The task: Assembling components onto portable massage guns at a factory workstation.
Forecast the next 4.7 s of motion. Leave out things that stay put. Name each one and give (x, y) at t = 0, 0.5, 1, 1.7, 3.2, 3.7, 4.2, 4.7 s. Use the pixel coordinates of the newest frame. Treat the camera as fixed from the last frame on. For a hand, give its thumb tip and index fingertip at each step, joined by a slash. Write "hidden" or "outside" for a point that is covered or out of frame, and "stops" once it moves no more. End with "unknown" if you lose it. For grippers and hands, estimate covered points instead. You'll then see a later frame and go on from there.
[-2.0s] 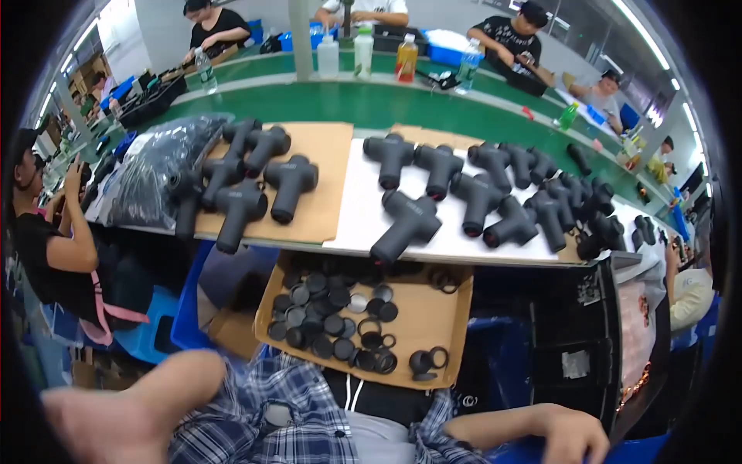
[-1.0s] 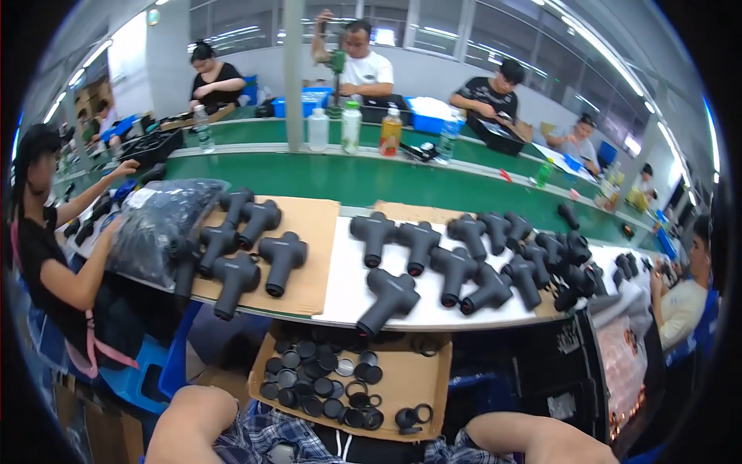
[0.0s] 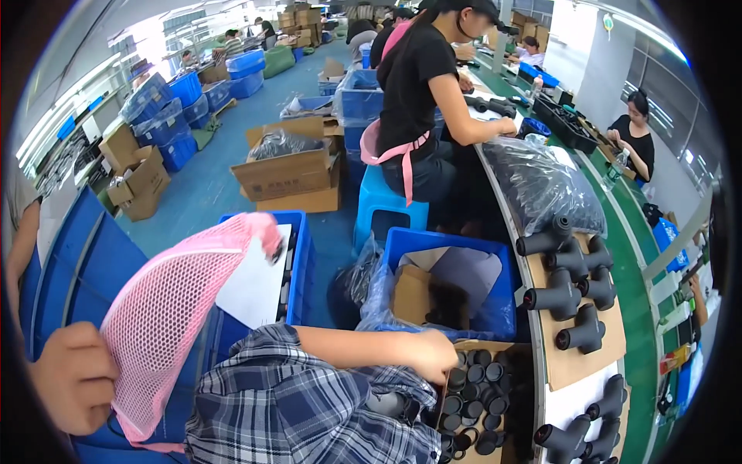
pink mesh support belt: (174, 313) (177, 354) (283, 298) (391, 322) hidden hidden (354, 337) (411, 347)
left hand: (435, 385)/(452, 372) (113, 396)/(115, 394) (156, 388)/(168, 386) (407, 330)/(433, 315) (337, 342)/(334, 340) (317, 335)/(318, 332) (342, 347)/(346, 339) (399, 354)/(390, 362)
right hand: outside (253, 321)/(232, 287) (352, 275)/(345, 256) (424, 307)/(431, 296) outside outside outside outside

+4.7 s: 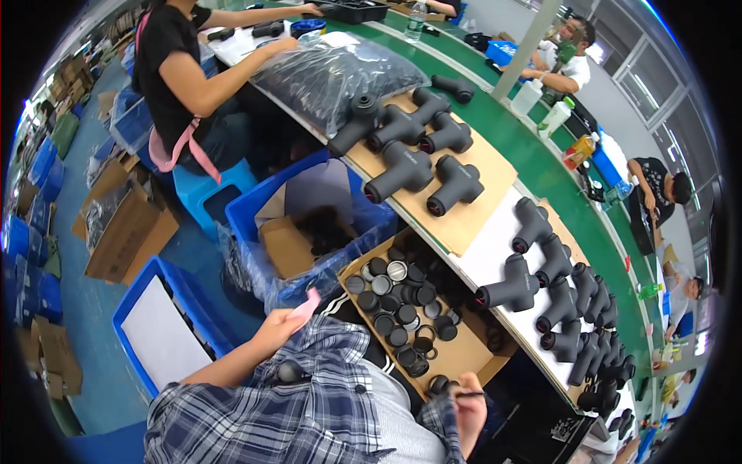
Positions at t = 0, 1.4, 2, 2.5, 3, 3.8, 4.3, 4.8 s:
pink mesh support belt: (305, 307) (350, 345) (350, 347) hidden hidden hidden hidden hidden
dark gray massage gun: (454, 88) (454, 88) (454, 88) (454, 88) (454, 88) (554, 261) (493, 307) (474, 310)
black plastic ring: hidden hidden hidden hidden hidden (559, 301) (528, 331) (511, 333)
left hand: (303, 318)/(304, 328) (346, 336)/(333, 349) (346, 335)/(340, 350) (427, 316)/(432, 310) (505, 147)/(502, 129) (531, 246)/(540, 277) (494, 331)/(492, 329) (476, 336)/(476, 331)
right hand: (461, 397)/(464, 374) (365, 332)/(370, 319) (349, 356)/(354, 328) (478, 346)/(490, 337) (462, 347)/(468, 349) (546, 311)/(580, 301) (510, 339)/(538, 322) (497, 342)/(520, 320)

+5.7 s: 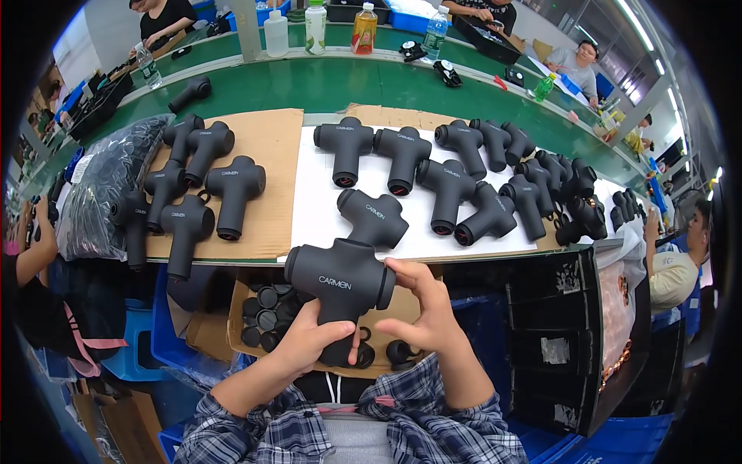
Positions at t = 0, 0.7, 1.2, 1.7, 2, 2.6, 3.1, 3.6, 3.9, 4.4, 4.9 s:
dark gray massage gun: (341, 288) (339, 285) (337, 290) (361, 322) (362, 364) (287, 172) (294, 179) stops
dark gray massage gun: (191, 93) (191, 93) (191, 93) (191, 93) (191, 93) (191, 93) (191, 93) (316, 62) (324, 51) (395, 263) (353, 300)
black plastic ring: hidden hidden hidden hidden hidden hidden hidden (416, 311) (407, 311) (417, 238) (394, 286)
left hand: (356, 325)/(360, 309) (353, 320)/(358, 306) (353, 323)/(358, 308) (373, 357)/(370, 323) (328, 328)/(353, 317) (297, 184)/(274, 194) (291, 96)/(262, 107) (298, 92)/(286, 81) (312, 66)/(309, 79) (339, 284)/(387, 285) (336, 313)/(366, 330)
right hand: (385, 295)/(388, 266) (374, 294)/(385, 259) (364, 298)/(380, 257) (418, 319)/(395, 296) (390, 300)/(353, 319) (413, 279)/(418, 267) (410, 279)/(414, 255) (410, 323)/(416, 319) (416, 320)/(414, 301) (416, 255)/(430, 213) (388, 308)/(397, 266)

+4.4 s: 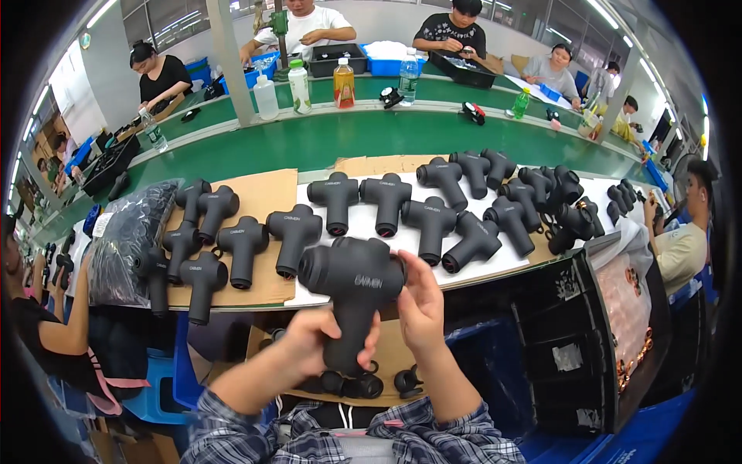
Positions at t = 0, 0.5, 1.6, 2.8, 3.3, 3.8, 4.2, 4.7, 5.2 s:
dark gray massage gun: (354, 290) (342, 328) (349, 334) (374, 401) (324, 372) (204, 328) (244, 338) (259, 333) (259, 335)
black plastic ring: (400, 274) (384, 317) (392, 327) hidden hidden hidden hidden hidden hidden
black round end cap: hidden hidden hidden hidden hidden (323, 346) (337, 331) (348, 337) (351, 343)
left hand: (332, 316)/(374, 315) (335, 343)/(364, 357) (345, 353)/(371, 365) (345, 404)/(360, 378) (320, 398)/(326, 371) (252, 317)/(271, 315) (289, 337)/(293, 309) (300, 343)/(302, 310) (298, 344)/(304, 312)
right hand: (400, 288)/(409, 250) (381, 336)/(385, 300) (387, 332)/(382, 310) (390, 355)/(372, 372) (348, 351)/(347, 345) (321, 342)/(319, 338) (332, 348)/(334, 311) (339, 351)/(344, 316) (340, 361)/(345, 320)

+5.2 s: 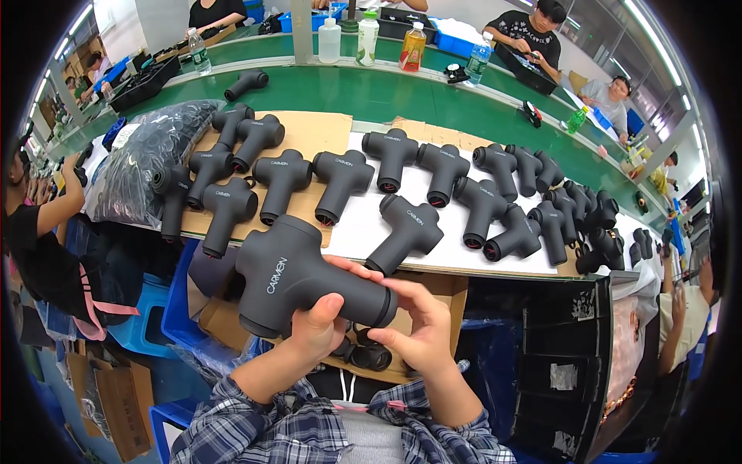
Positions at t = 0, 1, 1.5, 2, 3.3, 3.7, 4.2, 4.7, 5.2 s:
dark gray massage gun: (297, 280) (288, 279) (312, 292) (355, 291) (433, 249) (432, 83) (456, 100) (522, 130) (522, 130)
dark gray massage gun: (247, 84) (247, 84) (247, 84) (247, 84) (247, 84) (247, 84) (247, 84) (408, 76) (417, 113)
black round end cap: (388, 307) (386, 310) (386, 334) (391, 336) hidden hidden hidden hidden hidden
left hand: (339, 297)/(347, 262) (341, 302)/(348, 268) (340, 305)/(360, 278) (349, 309)/(366, 282) (419, 336)/(439, 317) (427, 153)/(411, 145) (400, 121)/(384, 99) (397, 96)/(391, 97) (395, 111)/(415, 131)
right hand: (372, 325)/(387, 280) (374, 322)/(380, 295) (395, 309)/(399, 281) (406, 316)/(421, 276) (397, 364)/(377, 335) (435, 122)/(435, 132) (447, 119)/(463, 123) (429, 369)/(425, 344) (365, 365)/(364, 357)

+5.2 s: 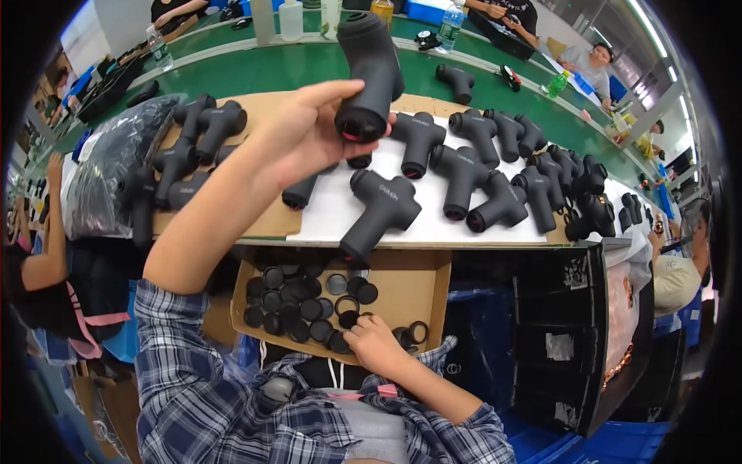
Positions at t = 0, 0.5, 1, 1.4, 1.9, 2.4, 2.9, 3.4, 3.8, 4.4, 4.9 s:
dark gray massage gun: (370, 75) (320, 210) (333, 231) (355, 264) (340, 262) (344, 259) (341, 263) (328, 270) (322, 270) (346, 285) (356, 299)
black plastic ring: hidden (400, 349) (399, 348) (420, 259) (397, 251) (397, 247) (398, 250) (388, 257) (379, 257) (398, 264) (408, 269)
left hand: (354, 80)/(379, 100) (316, 227)/(353, 216) (333, 266)/(366, 243) (367, 288)/(382, 274) (360, 290)/(378, 280) (365, 288)/(376, 278) (365, 294)/(375, 281) (354, 296)/(363, 281) (353, 296)/(361, 282) (365, 299)/(371, 285) (375, 306)/(377, 294)
right hand: (354, 349)/(352, 341) (389, 350)/(393, 334) (394, 354)/(399, 336) (416, 267)/(427, 235) (387, 282)/(413, 231) (387, 278)/(395, 224) (385, 271)/(390, 231) (379, 266)/(383, 238) (376, 257)/(378, 231) (400, 263)/(394, 237) (402, 263)/(392, 254)

